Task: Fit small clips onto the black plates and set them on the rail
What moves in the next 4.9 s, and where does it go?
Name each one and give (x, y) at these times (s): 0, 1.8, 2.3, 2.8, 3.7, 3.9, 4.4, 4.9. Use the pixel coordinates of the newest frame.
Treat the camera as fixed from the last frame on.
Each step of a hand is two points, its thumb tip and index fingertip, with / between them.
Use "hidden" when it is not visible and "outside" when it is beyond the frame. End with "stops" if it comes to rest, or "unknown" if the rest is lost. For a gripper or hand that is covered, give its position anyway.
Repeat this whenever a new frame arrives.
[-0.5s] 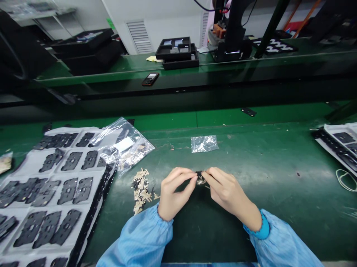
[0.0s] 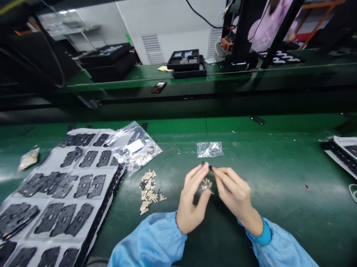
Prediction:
black plastic plate: (209, 167) (211, 124) stops
black plastic plate: hidden hidden (106, 137) (93, 137) (189, 185) (188, 194) (157, 196) (157, 201)
left hand: (205, 184)/(206, 167) (98, 140)/(102, 142) (108, 137)/(106, 135) (96, 128)/(93, 124) (191, 192)/(191, 185) (183, 179)/(194, 178) (165, 192)/(169, 190) (162, 201)/(164, 196)

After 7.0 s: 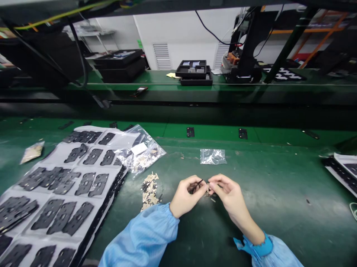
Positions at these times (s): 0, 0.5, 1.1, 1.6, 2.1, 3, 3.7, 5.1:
black plastic plate: (195, 185) (194, 185) (195, 186) (192, 181) (194, 184) (195, 188) (194, 185) (196, 193)
small clip: (207, 183) (204, 185) (204, 186) (202, 181) (207, 184) (205, 187) (213, 177) (207, 182)
left hand: (209, 186)/(207, 190) (205, 186)/(204, 189) (204, 189)/(204, 191) (203, 183)/(202, 184) (205, 184)/(205, 185) (204, 187)/(205, 189) (198, 184)/(202, 183) (204, 188)/(208, 184)
right hand: (210, 183)/(210, 182) (208, 186)/(207, 189) (208, 187)/(205, 191) (220, 191)/(207, 188) (208, 184)/(210, 185) (206, 188)/(206, 190) (215, 177)/(215, 178) (209, 184)/(210, 185)

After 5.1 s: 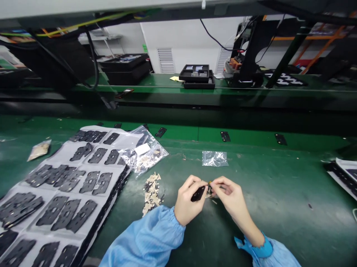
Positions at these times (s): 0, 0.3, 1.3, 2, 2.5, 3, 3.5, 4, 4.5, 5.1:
black plastic plate: (198, 194) (200, 194) (196, 174) (198, 175) (199, 177) (203, 182) (204, 183) (201, 181) (204, 182) (205, 185)
left hand: (206, 189)/(210, 185) (207, 190)/(212, 185) (197, 174)/(195, 171) (199, 178)/(198, 172) (202, 178)/(200, 173) (205, 181)/(203, 176) (204, 182)/(204, 176) (200, 180)/(197, 177) (204, 183)/(202, 180) (206, 185)/(201, 186)
right hand: (212, 185)/(212, 187) (211, 187)/(210, 188) (212, 185)/(205, 186) (209, 186)/(203, 190) (214, 182)/(207, 183) (210, 187)/(210, 189) (211, 191)/(210, 194) (219, 181)/(217, 183) (216, 184)/(214, 179) (216, 184)/(216, 181)

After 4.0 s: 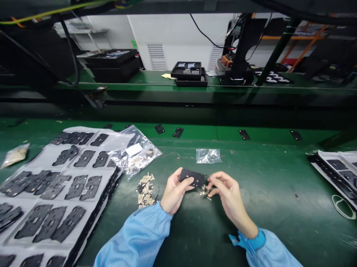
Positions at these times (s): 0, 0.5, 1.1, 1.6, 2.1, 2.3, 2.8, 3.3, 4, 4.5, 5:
black plastic plate: (193, 179) (196, 180) (197, 182) (197, 183) (198, 183) (198, 184) (199, 186) (198, 187) (220, 129) (225, 130) (225, 130)
black plastic plate: (160, 129) (160, 129) (160, 129) (160, 129) (160, 129) (160, 129) (160, 129) (160, 129) (160, 129) (152, 121) (66, 141)
left hand: (193, 177)/(191, 175) (198, 180)/(195, 178) (199, 182)/(195, 184) (199, 184)/(193, 188) (196, 182)/(199, 179) (198, 183)/(201, 183) (199, 186)/(203, 186) (199, 189)/(206, 184) (195, 185)/(202, 172) (192, 182)/(198, 176) (169, 159)/(173, 153)
right hand: (212, 177)/(210, 180) (209, 180)/(207, 176) (209, 180)/(209, 177) (209, 179)/(209, 180) (204, 184)/(202, 183) (205, 185)/(201, 184) (210, 187)/(200, 184) (208, 188)/(198, 183) (226, 132)/(224, 134) (183, 132)/(186, 130) (187, 140)/(185, 141)

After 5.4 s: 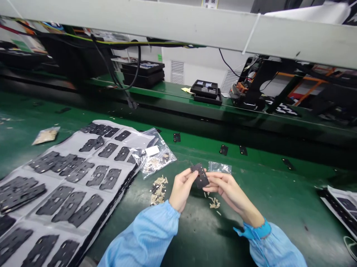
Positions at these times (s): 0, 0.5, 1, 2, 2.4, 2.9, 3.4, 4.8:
black plastic plate: (200, 176) (200, 177) (202, 197) (171, 225) (176, 232) (184, 242) (231, 187) (215, 191)
small clip: hidden hidden hidden hidden (186, 260) (204, 224) (220, 190) (216, 197)
left hand: (199, 172)/(202, 165) (200, 173)/(204, 167) (219, 200)/(221, 205) (163, 222)/(174, 205) outside/(192, 262) (191, 226)/(192, 232) (221, 192)/(219, 185) (214, 198)/(214, 201)
right hand: (210, 177)/(202, 173) (207, 182)/(202, 174) (205, 190)/(197, 191) (214, 199)/(209, 198) (213, 200)/(208, 200) (211, 207)/(206, 205) (224, 194)/(222, 190) (219, 199)/(216, 200)

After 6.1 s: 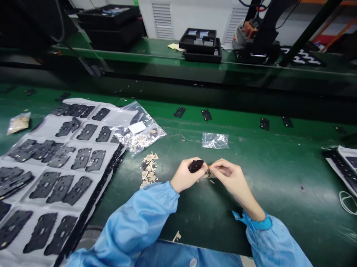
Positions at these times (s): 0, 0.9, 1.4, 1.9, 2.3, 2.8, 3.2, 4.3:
black plastic plate: (195, 166) (196, 169) (196, 168) (199, 174) (200, 176) (194, 164) (189, 164) (197, 156)
small clip: (208, 168) (208, 170) (222, 158) (210, 167) (209, 169) (210, 168) (212, 168) hidden
left hand: (208, 169)/(208, 170) (207, 169)/(208, 171) (202, 166)/(205, 168) (206, 170)/(210, 167) (206, 172)/(213, 166) (208, 166)/(209, 166) (194, 161)/(195, 160) (200, 159)/(197, 151)
right hand: (211, 169)/(211, 170) (210, 170)/(209, 171) (225, 159)/(225, 160) (213, 166)/(213, 168) (212, 168)/(209, 167) (214, 167)/(212, 166) (214, 167)/(214, 169) (214, 166)/(206, 166)

